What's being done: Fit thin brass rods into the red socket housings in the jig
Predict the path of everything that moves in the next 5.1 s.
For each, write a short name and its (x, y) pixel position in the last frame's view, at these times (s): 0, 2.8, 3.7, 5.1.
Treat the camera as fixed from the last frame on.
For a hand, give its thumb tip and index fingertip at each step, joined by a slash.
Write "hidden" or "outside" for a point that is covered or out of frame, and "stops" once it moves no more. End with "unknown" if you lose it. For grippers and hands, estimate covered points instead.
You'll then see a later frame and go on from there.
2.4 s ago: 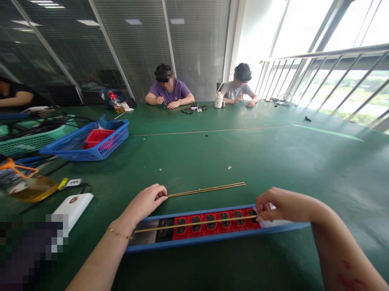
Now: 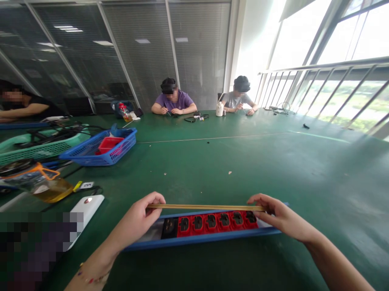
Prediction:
thin brass rod: (205, 206) (217, 203) (203, 189) (207, 196)
thin brass rod: (205, 207) (212, 220) (195, 222) (205, 192)
thin brass rod: (205, 209) (200, 226) stops
left hand: (162, 208)/(163, 207) (174, 209)/(175, 206) (179, 192)/(178, 194) (182, 199)/(180, 197)
right hand: (255, 210)/(249, 204) outside/(283, 280) (237, 215)/(235, 221) (233, 192)/(231, 193)

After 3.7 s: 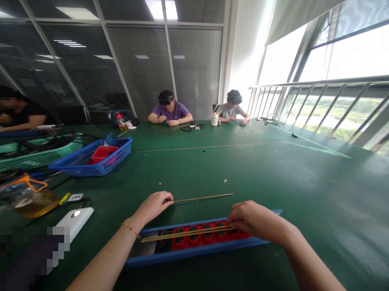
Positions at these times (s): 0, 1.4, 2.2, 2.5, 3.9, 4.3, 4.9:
thin brass rod: (199, 198) (204, 205) (204, 205) (204, 205) (204, 201) (203, 206) (202, 202)
thin brass rod: (191, 232) (201, 202) (207, 212) (207, 212) (204, 203) (203, 208) (202, 204)
thin brass rod: (191, 234) (191, 234) (194, 240) (193, 243) (204, 205) (203, 208) (202, 204)
left hand: (175, 202)/(174, 204) (178, 210)/(176, 208) (176, 208)/(178, 207) (176, 209)/(177, 208) (178, 210)/(179, 204) (170, 211)/(174, 212) (171, 208)/(172, 208)
right hand: (233, 224)/(231, 230) (229, 201)/(227, 201) (248, 231)/(243, 232) (249, 233)/(242, 234) (233, 203)/(229, 198) (239, 205)/(232, 202) (238, 203)/(234, 202)

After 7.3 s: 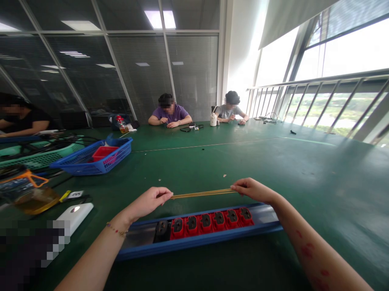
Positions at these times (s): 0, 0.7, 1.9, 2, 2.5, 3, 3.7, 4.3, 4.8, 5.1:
thin brass rod: (201, 192) (202, 216) (199, 215) (199, 215) (200, 212) (199, 196) (202, 197) stops
thin brass rod: (201, 194) (202, 219) (199, 218) (197, 220) (197, 220) (197, 220) (197, 220) (219, 184) (211, 195) (206, 198)
thin brass rod: (201, 196) (202, 221) (199, 221) stops
left hand: (173, 195)/(172, 202) (167, 224)/(163, 226) (162, 224)/(158, 226) (162, 223)/(158, 227) (160, 221)/(153, 223) (164, 199)/(165, 203) (167, 202)/(168, 205) (168, 203)/(168, 205) (171, 200)/(168, 205) (173, 206)/(168, 206)
right hand: (232, 188)/(237, 196) (248, 215)/(251, 212) (250, 211)/(249, 209) (250, 210)/(250, 210) (251, 210)/(254, 210) (248, 193)/(244, 191) (256, 211)/(255, 211) (266, 161)/(267, 171) (251, 181)/(255, 187) (241, 193)/(244, 194)

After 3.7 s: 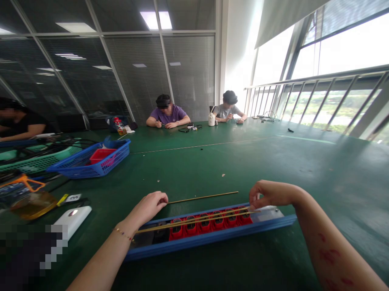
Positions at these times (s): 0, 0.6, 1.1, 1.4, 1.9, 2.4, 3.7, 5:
thin brass rod: (196, 220) (217, 183) (210, 195) (205, 198) (205, 198) (204, 199) (204, 199) (201, 191)
thin brass rod: (196, 221) (196, 221) (196, 221) (196, 221) (196, 221) (196, 222) (206, 198) (201, 191)
right hand: (254, 210)/(253, 210) (263, 159)/(265, 169) (249, 180)/(253, 185) (240, 192)/(242, 193) (239, 189)/(241, 191) (247, 207)/(251, 205) (241, 191)/(243, 193) (238, 189)/(236, 189)

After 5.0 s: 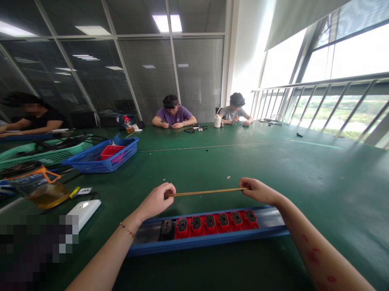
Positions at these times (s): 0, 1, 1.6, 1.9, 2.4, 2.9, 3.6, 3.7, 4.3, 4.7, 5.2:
thin brass rod: (207, 191) (209, 216) (207, 215) (206, 215) (205, 215) (205, 216) (204, 215) (204, 214) (199, 189) (204, 197) (205, 197)
thin brass rod: (207, 192) (209, 218) (207, 218) (206, 218) (205, 219) (203, 219) (201, 221) (201, 221) (199, 220) (201, 215) (219, 197)
thin brass rod: (207, 192) (208, 219) (207, 220) (206, 221) (205, 221) (203, 222) stops
left hand: (173, 197)/(174, 198) (172, 224)/(168, 226) (172, 222)/(170, 222) (170, 225)/(168, 220) (169, 227)/(169, 219) (166, 220)/(159, 226) (166, 216)/(162, 224) (166, 213)/(162, 221) (165, 188)/(164, 191) (172, 200)/(172, 203) (172, 202)/(171, 205)
right hand: (244, 192)/(242, 192) (258, 223)/(254, 219) (253, 218)/(253, 216) (252, 219)/(251, 211) (252, 219)/(252, 212) (254, 216)/(255, 212) (253, 216)/(254, 212) (254, 216)/(254, 212) (257, 216)/(258, 216) (254, 205)/(255, 210) (273, 169)/(272, 179)

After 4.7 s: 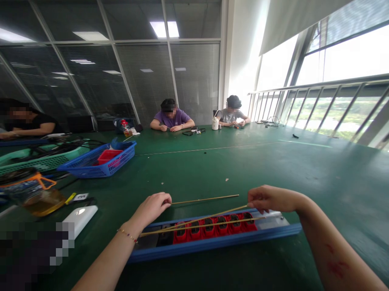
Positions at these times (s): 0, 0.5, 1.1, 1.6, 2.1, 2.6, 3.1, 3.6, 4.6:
thin brass rod: (199, 218) (217, 200) (213, 202) (205, 203) (205, 202) (205, 202) (205, 202) (205, 202) (204, 198)
thin brass rod: (201, 226) (201, 226) (201, 226) (201, 226) (203, 225) (197, 218) (216, 203) (205, 203) (204, 199)
right hand: (251, 207)/(253, 212) (270, 171)/(269, 181) (251, 190)/(252, 193) (239, 197)/(237, 198) (248, 211)/(252, 212) (246, 196)/(247, 203) (254, 191)/(257, 197) (235, 196)/(235, 197) (241, 197)/(238, 196)

